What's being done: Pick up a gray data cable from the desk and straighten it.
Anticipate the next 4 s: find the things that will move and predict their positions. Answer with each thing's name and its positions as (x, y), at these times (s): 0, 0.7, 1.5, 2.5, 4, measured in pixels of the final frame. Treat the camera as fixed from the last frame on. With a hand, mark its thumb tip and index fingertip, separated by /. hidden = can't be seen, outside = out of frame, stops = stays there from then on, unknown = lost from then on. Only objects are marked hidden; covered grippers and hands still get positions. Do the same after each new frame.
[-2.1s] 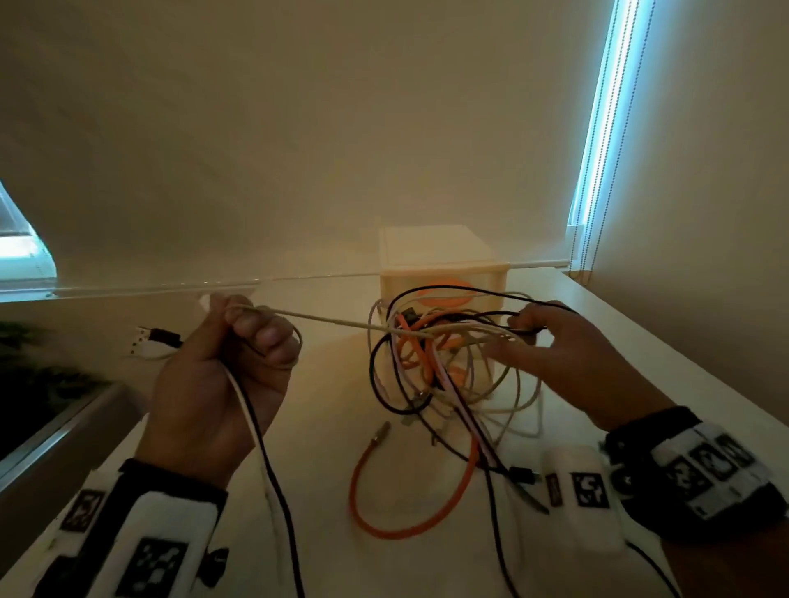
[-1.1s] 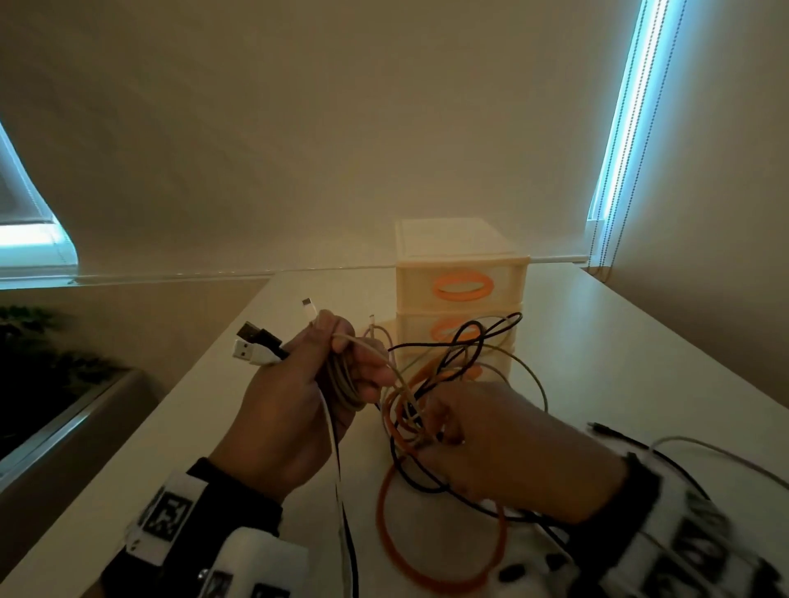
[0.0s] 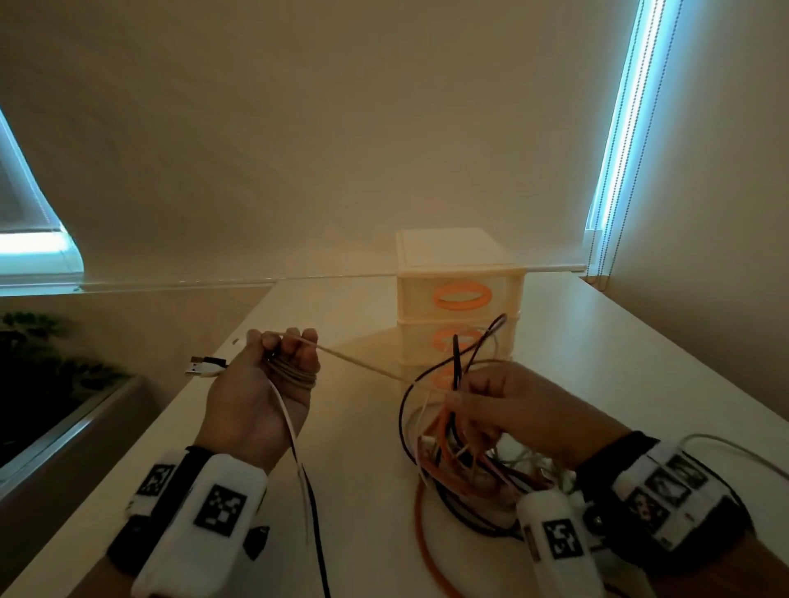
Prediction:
gray data cable: (351, 361) (330, 346) (361, 342) (360, 404) (356, 423)
bunch of black and white USB cables: (296, 456) (263, 443) (297, 447) (312, 460) (302, 457)
tangle of orange, white and black cables: (462, 450) (449, 435) (437, 427) stops
left hand: (253, 328)/(274, 340) (202, 326)/(218, 330) (261, 325)/(285, 342) (301, 321)/(318, 330) (291, 319)/(289, 349)
right hand: (445, 391)/(466, 425) (438, 379)/(456, 397) (490, 366)/(457, 346) (412, 415)/(413, 453) (413, 442)/(434, 477)

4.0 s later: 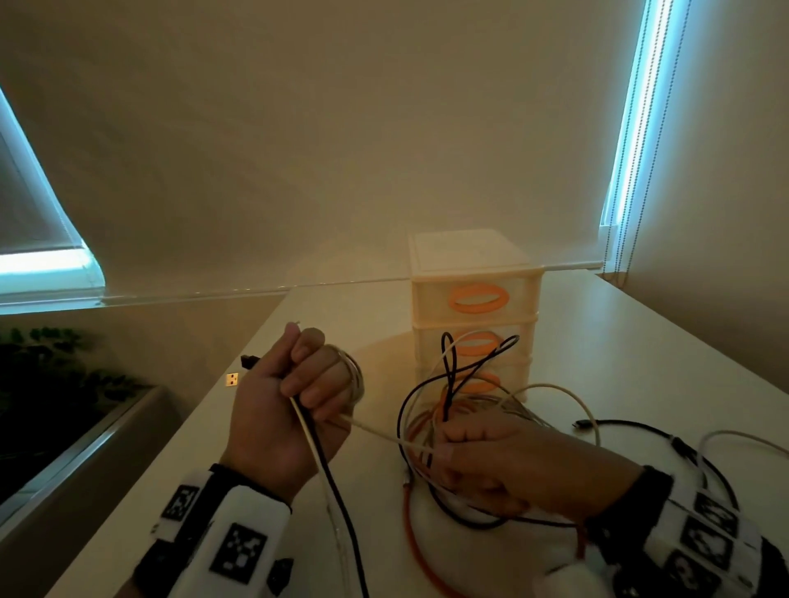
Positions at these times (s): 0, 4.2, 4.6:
gray data cable: (376, 432) (407, 456) (423, 480)
bunch of black and white USB cables: (323, 466) (352, 480) (379, 491)
left hand: (307, 328)/(307, 358) (342, 338)/(375, 382) (392, 366)/(413, 422)

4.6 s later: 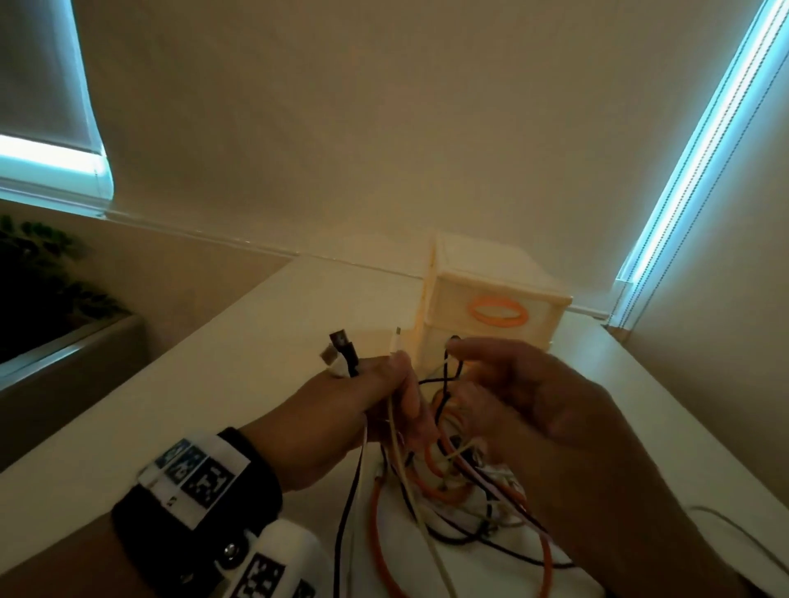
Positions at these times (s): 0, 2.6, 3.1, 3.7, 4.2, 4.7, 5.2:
gray data cable: (404, 475) hidden hidden (358, 561) (363, 528) hidden hidden
bunch of black and white USB cables: (356, 475) hidden hidden (353, 549) (354, 500) hidden hidden

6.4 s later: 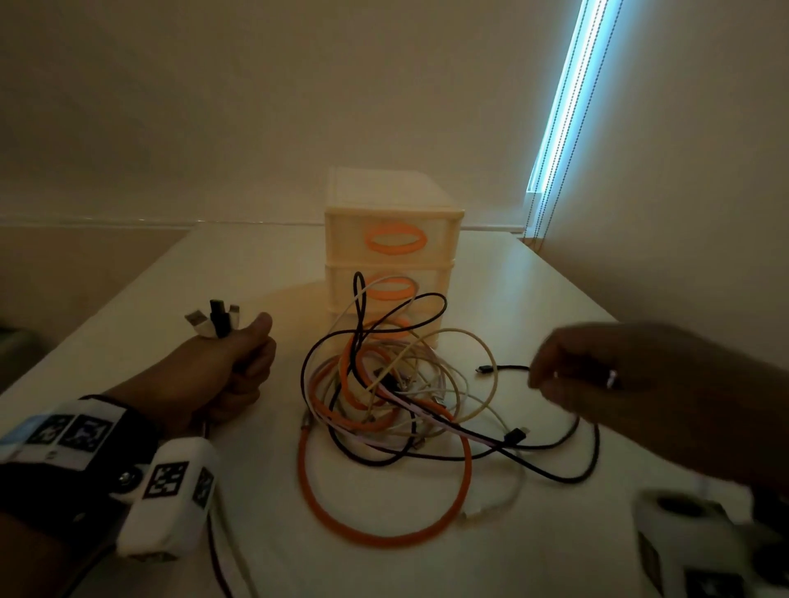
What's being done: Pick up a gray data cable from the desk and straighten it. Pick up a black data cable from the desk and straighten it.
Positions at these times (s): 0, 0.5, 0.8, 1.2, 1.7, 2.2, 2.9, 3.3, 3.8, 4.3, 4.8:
gray data cable: hidden (222, 510) (223, 515) (227, 524) (232, 528) (230, 524) hidden hidden hidden hidden hidden
black data cable: (370, 462) (370, 462) (370, 462) (349, 467) (365, 454) (354, 402) (389, 402) (367, 428) (352, 347) (262, 298) (357, 283)
bunch of black and white USB cables: hidden (211, 510) (211, 510) (213, 519) (215, 524) (215, 520) (243, 483) (264, 445) (272, 462) (239, 415) (277, 438)
tangle of orange, white and black cables: (385, 392) (388, 395) (375, 394) (356, 387) (360, 382) (349, 365) (361, 350) (349, 359) (350, 358) (367, 342) (304, 369)

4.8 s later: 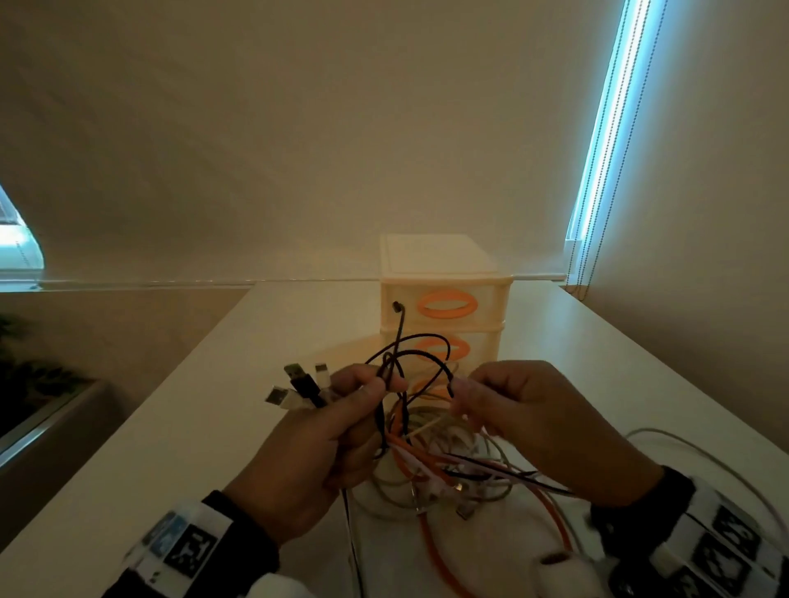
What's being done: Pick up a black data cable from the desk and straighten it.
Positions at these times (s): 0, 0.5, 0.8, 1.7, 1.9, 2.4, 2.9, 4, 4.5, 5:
black data cable: (419, 355) (451, 413) (463, 421) (372, 498) (385, 501) (362, 419) (358, 424) (358, 432) (356, 429) (350, 411)
bunch of black and white USB cables: (348, 512) (347, 545) (384, 455) (302, 500) (310, 499) (305, 486) (329, 492) (315, 494) (294, 499) (270, 502)
tangle of orange, white and black cables: (441, 456) (441, 456) (441, 456) (441, 456) (441, 456) (441, 456) (441, 456) (445, 453) (453, 472) (466, 467)
left hand: (377, 391)/(402, 391) (426, 441)/(411, 463) (427, 446)/(436, 462) (303, 356)/(304, 392) (316, 338)/(349, 365) (288, 329)/(341, 368) (288, 328)/(351, 367) (284, 329)/(299, 367) (265, 322)/(270, 355) (251, 307)/(252, 347)
right hand: (459, 386)/(448, 406) (468, 367)/(444, 365) (503, 339)/(481, 333) (441, 312)/(425, 314) (395, 364)/(388, 382) (390, 436)/(394, 465) (405, 434)/(394, 466) (390, 433)/(393, 460) (424, 446)/(434, 481) (431, 412)/(443, 451)

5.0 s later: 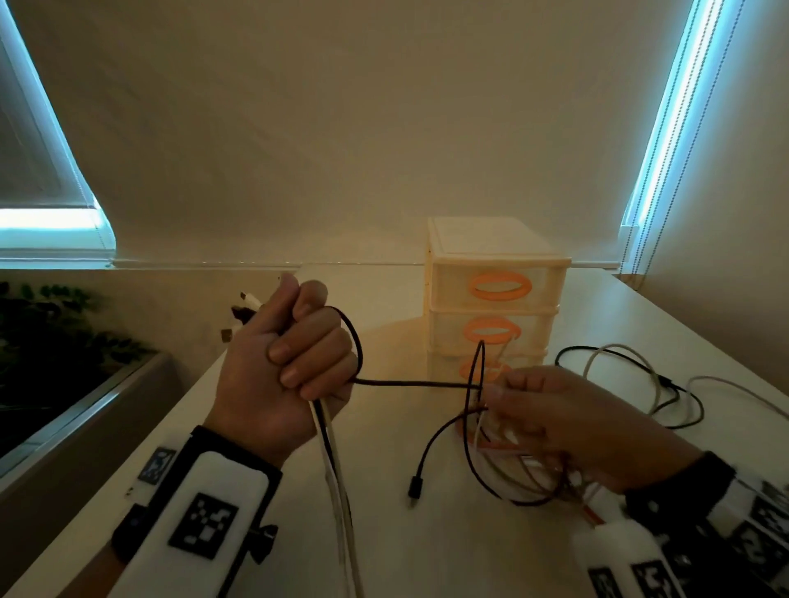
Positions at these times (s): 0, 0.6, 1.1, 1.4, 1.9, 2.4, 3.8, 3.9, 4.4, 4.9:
black data cable: (407, 383) (389, 401) (391, 426) (385, 422) (430, 402) (394, 410) (391, 407) (384, 400) (376, 417) (428, 394)
bunch of black and white USB cables: (333, 462) (372, 455) (345, 458) (340, 455) (387, 467) (358, 476) (368, 478) (358, 481) (329, 487) (396, 480)
tangle of orange, white and black cables: (524, 444) (552, 422) (540, 412) (552, 411) (568, 437) (558, 427) (570, 439) stops
left hand: (314, 281)/(317, 317) (341, 303)/(367, 348) (330, 298)/(341, 332) (334, 296)/(341, 332) (408, 330)/(407, 393) (353, 312)/(353, 354) (337, 312)/(343, 357) (334, 307)/(333, 347) (348, 294)/(328, 349) (408, 336)/(404, 396)
right hand: (484, 390)/(497, 429) (415, 442)/(388, 431) (454, 460)/(458, 487) (449, 442)/(458, 470) (460, 382)/(443, 384) (425, 452)/(415, 474) (424, 426)/(417, 450) (445, 396)/(445, 422) (459, 389)/(469, 419) (454, 385)/(440, 375)

